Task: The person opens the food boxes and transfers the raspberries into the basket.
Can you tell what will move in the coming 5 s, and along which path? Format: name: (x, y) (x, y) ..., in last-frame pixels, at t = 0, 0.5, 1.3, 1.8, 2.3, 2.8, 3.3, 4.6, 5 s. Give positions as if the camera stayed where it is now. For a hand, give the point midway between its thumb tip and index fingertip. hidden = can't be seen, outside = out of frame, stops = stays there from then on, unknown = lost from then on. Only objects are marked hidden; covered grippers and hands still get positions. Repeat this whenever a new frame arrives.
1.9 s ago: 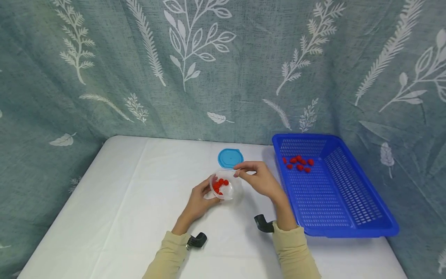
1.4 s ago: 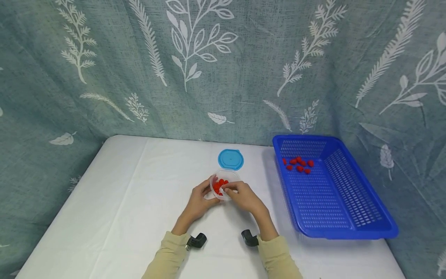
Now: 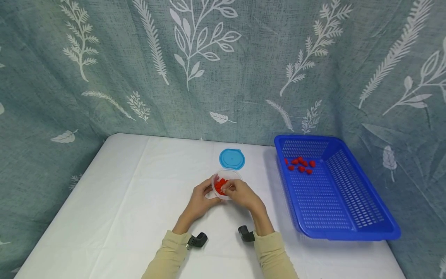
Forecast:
red raspberry: hidden (223, 191) (227, 186) (247, 172) (295, 144) (317, 137) (318, 159) hidden hidden
right hand: (229, 189) (228, 189) (231, 183) (251, 170) (297, 145) (319, 137) (320, 158) (307, 150) (291, 155)

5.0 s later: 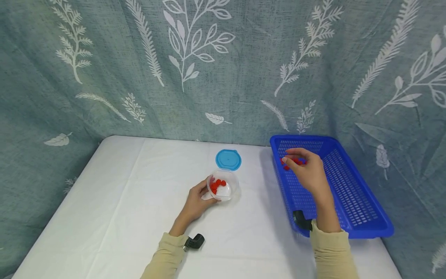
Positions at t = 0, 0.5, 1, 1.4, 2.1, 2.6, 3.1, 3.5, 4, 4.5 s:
red raspberry: (223, 183) (223, 183) (223, 183) (223, 183) (222, 185) (222, 191) (221, 194) (222, 194) (223, 193) (226, 186)
right hand: (287, 154) (258, 171) (235, 183) (231, 182) (227, 186) (227, 190) (228, 194) (228, 194) (228, 191) (230, 185)

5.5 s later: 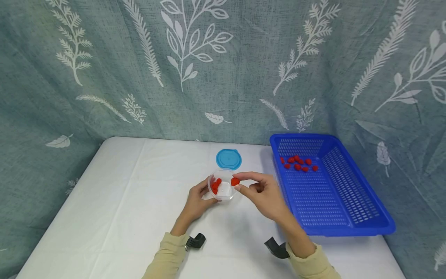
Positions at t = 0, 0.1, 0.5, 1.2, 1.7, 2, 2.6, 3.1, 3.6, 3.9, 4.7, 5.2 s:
red raspberry: (235, 181) (238, 180) (282, 151) (292, 154) (287, 167) (287, 173) stops
right hand: (240, 181) (244, 180) (284, 151) (294, 154) (289, 167) (287, 173) (288, 170) (280, 154) (238, 181) (228, 186) (223, 185) (224, 191)

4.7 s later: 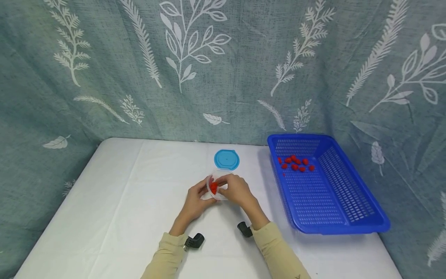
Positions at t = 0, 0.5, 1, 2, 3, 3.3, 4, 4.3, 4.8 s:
red raspberry: (220, 185) (222, 188) (220, 189) (216, 189) (237, 165) (262, 148) (283, 162) (289, 171) (292, 177)
right hand: (222, 185) (222, 191) (222, 193) (219, 190) (239, 167) (263, 150) (286, 163) (291, 171) (294, 178)

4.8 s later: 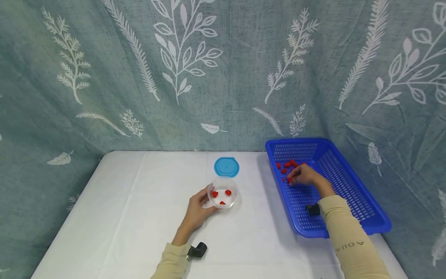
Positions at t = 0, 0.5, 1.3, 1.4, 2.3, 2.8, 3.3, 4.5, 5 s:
red raspberry: (222, 203) (222, 203) (222, 203) (222, 203) (222, 203) (222, 202) (222, 201) (223, 199) (226, 191)
right hand: (293, 181) (292, 172) (237, 187) (232, 190) (226, 196) (227, 200) (227, 199) (225, 196) (229, 190)

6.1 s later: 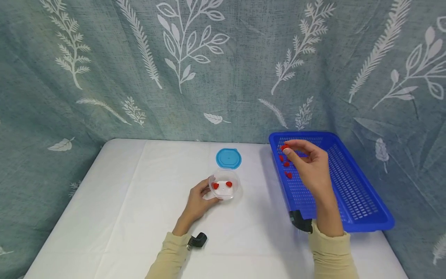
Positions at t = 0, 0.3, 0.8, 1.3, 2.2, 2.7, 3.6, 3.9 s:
red raspberry: (285, 148) (302, 136) (302, 148) (297, 165) (297, 173) stops
right hand: (287, 146) (304, 135) (303, 147) (299, 165) (298, 172) (297, 155) (250, 171) (235, 181)

